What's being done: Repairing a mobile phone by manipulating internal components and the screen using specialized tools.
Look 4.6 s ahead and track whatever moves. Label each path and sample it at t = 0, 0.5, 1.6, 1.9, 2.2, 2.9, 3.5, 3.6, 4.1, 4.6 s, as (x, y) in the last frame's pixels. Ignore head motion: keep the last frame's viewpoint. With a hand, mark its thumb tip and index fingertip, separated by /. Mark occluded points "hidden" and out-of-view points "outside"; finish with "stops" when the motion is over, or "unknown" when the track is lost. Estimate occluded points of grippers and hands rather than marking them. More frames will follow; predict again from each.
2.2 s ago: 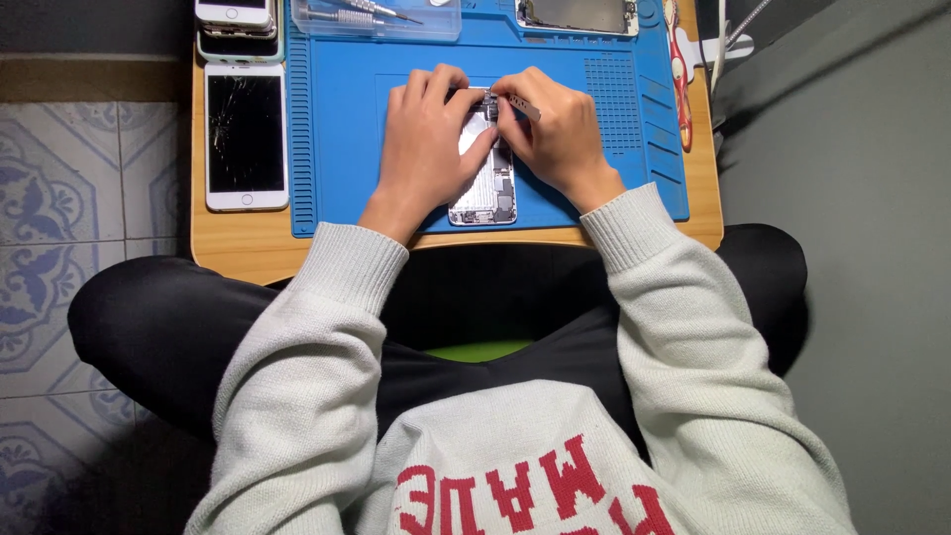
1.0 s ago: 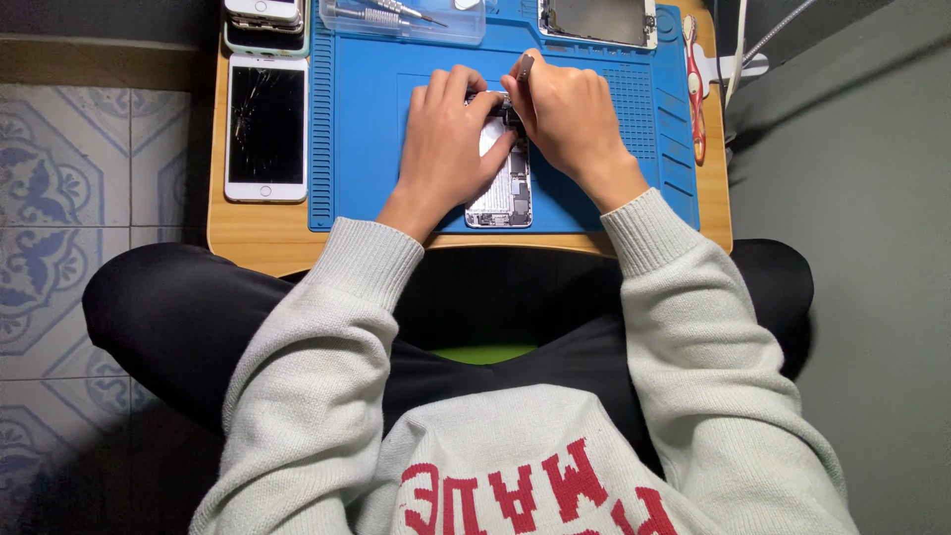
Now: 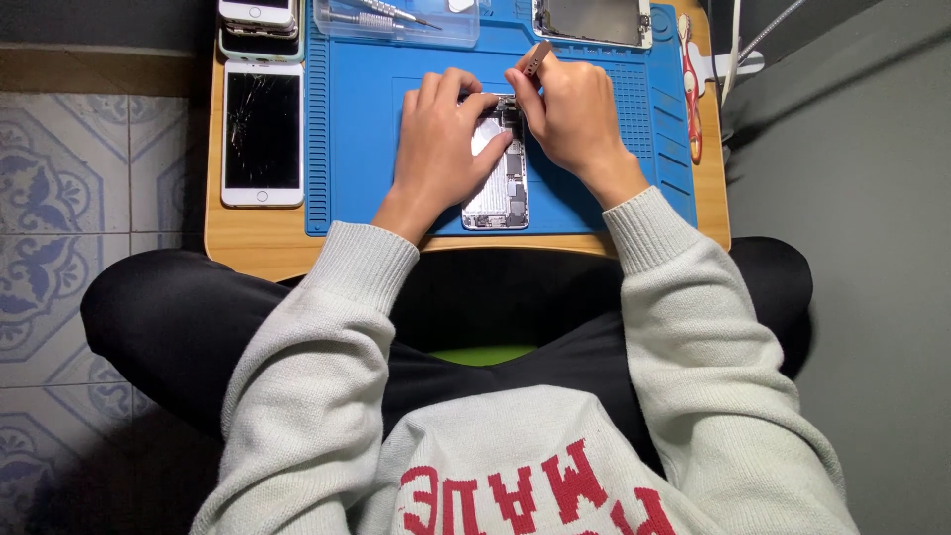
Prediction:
metal tweezers: (529, 67) (521, 73) (547, 70) (591, 69) (646, 85) (662, 77) (650, 90) (647, 90) (642, 84) (646, 94)
left hand: (509, 132)/(494, 102) (508, 132)/(496, 103) (498, 120)/(496, 118) (499, 122)/(497, 122) (498, 135)/(492, 129) (505, 142)/(501, 115) (504, 145)/(498, 114) (503, 145)/(500, 105) (503, 146)/(498, 111) (500, 145)/(495, 113)
right hand: (511, 72)/(523, 78) (505, 78)/(524, 84) (515, 80)/(519, 100) (559, 68)/(556, 76) (625, 68)/(625, 53) (655, 74)/(651, 59) (645, 92)/(648, 66) (643, 95)/(646, 67) (634, 86)/(647, 58) outside

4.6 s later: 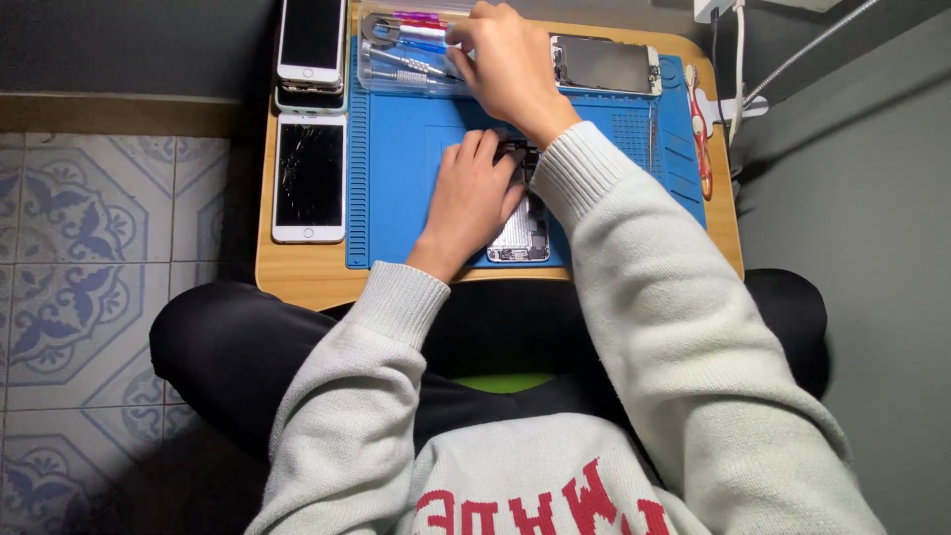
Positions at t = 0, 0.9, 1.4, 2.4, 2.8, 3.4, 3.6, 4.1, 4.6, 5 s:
small blue screwdriver: (422, 46) (593, 114) (584, 139) (583, 144) (583, 143) (583, 145) (583, 143) (562, 112) (550, 113) (548, 114)
left hand: (522, 183)/(518, 155) (524, 182)/(520, 151) (525, 182)/(521, 155) (542, 170)/(540, 169) (540, 170)/(541, 167) (541, 170)/(540, 166) (546, 172)/(538, 160) (535, 176)/(524, 150) stops
right hand: (454, 46)/(456, 45) (586, 108)/(596, 104) (569, 134)/(570, 138) (569, 142)/(570, 144) (568, 143)/(567, 142) (567, 143)/(567, 144) (570, 141)/(569, 142) (548, 111)/(546, 118) (532, 115)/(537, 121) (529, 117)/(534, 123)

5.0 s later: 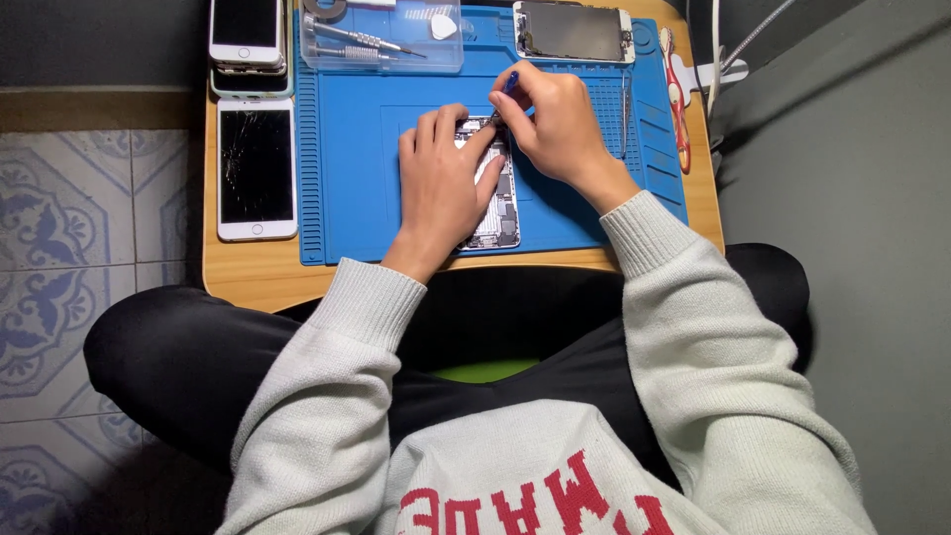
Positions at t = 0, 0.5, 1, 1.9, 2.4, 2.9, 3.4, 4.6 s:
right hand: (490, 93)/(497, 99) (489, 95)/(495, 100) (479, 92)/(489, 71) (497, 75)/(493, 68) (494, 75)/(503, 80) (500, 78)/(494, 62) (489, 81)/(494, 79) (490, 82)/(493, 64)

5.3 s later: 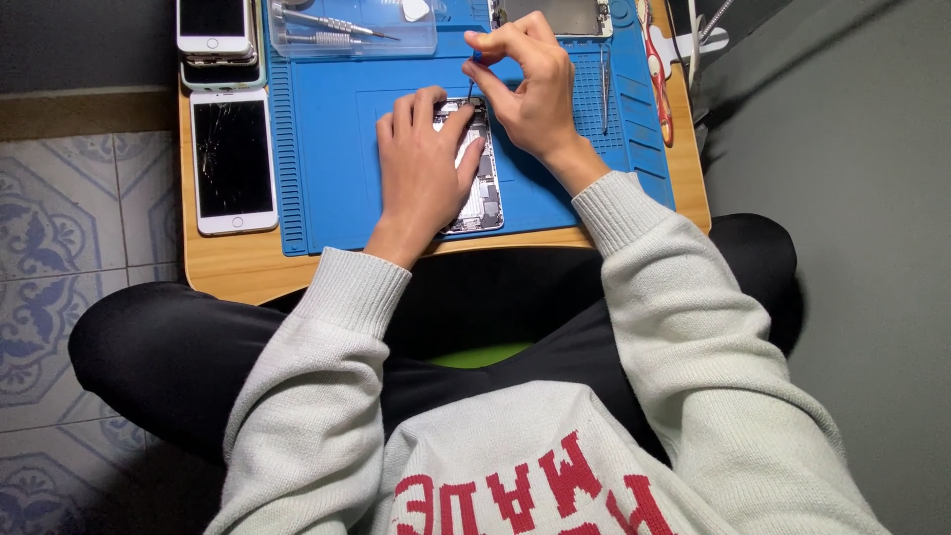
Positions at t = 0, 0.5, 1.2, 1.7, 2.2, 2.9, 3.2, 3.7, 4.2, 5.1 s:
opened phone body with exposed internals: (470, 166) (470, 166) (470, 166) (470, 166) (470, 166) (464, 157) (462, 158) (395, 143) (345, 124) (346, 127)
small blue screwdriver: (474, 71) (475, 68) outside outside outside stops
white-framed phone screen assembly: (553, 15) (553, 15) (553, 15) (553, 15) (553, 15) (546, 1) outside (506, 99) (498, 140) (474, 127)
thin silver metal shield plate: (557, 13) (557, 13) (557, 13) (557, 13) (557, 13) outside outside (508, 98) (499, 136) (484, 121)
left hand: (480, 139)/(469, 110) (480, 139)/(471, 109) (476, 141)/(472, 105) (476, 155)/(463, 137) (480, 148)/(474, 110) (505, 184)/(471, 111) (501, 183)/(464, 104) (431, 161)/(391, 102) (382, 138)/(340, 97) (464, 135)/(478, 137)
right hand: (464, 60)/(469, 42) (469, 56)/(470, 32) outside outside outside (566, 39)/outside (563, 40)/outside (514, 144)/(506, 70) (484, 168)/(512, 100) (471, 144)/(494, 90)

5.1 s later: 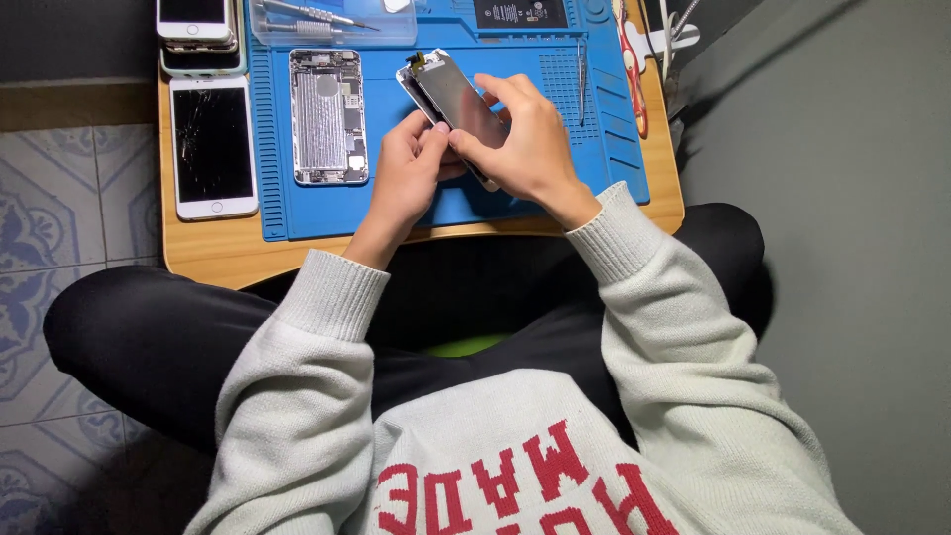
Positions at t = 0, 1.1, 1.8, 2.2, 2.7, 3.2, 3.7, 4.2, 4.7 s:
white-framed phone screen assembly: (453, 116) (438, 114) (442, 107) (461, 132) (453, 137) (448, 141) stops
thin silver metal shield plate: (462, 110) (449, 97) (447, 103) (470, 129) (503, 98) (505, 102) (494, 128) (457, 144) (452, 139)
left hand: (444, 126)/(458, 128) (446, 132)/(395, 80) (438, 113)/(438, 148) (450, 124)/(454, 151) (446, 140)/(444, 103) (446, 145)/(420, 113) (431, 94)/(431, 68) (417, 76)/(422, 72) (421, 126)/(403, 96)
right hand: (451, 134)/(473, 81) (469, 111)/(473, 120) (459, 125)/(466, 135) (479, 118)/(478, 86) (520, 82)/(519, 71) (522, 90)/(532, 57) (506, 113)/(507, 69) (475, 133)/(473, 92) (470, 129)/(473, 88)

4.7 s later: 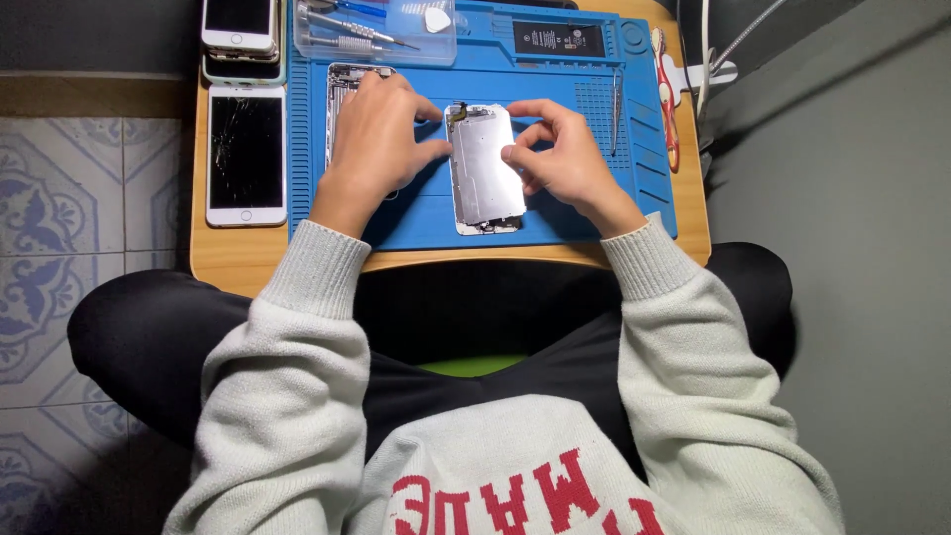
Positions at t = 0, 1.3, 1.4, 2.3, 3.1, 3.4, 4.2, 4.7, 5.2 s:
white-framed phone screen assembly: (484, 169) (480, 169) (480, 168) (480, 168) (478, 168) (479, 169) (480, 167) (481, 150) (476, 150)
left hand: (452, 146)/(435, 116) (463, 153)/(438, 118) (470, 150)/(437, 116) (468, 164)/(437, 116) (472, 158)/(434, 120) (472, 158)/(434, 120) (495, 168)/(451, 94) (490, 122)/(489, 118) (485, 122)/(484, 119)
right hand: (502, 153)/(507, 113) (490, 157)/(500, 117) (491, 156)/(499, 116) (508, 159)/(499, 120) (508, 163)/(502, 125) (505, 167)/(502, 126) (506, 164)/(509, 128) (506, 148)/(511, 139) (497, 159)/(512, 168)

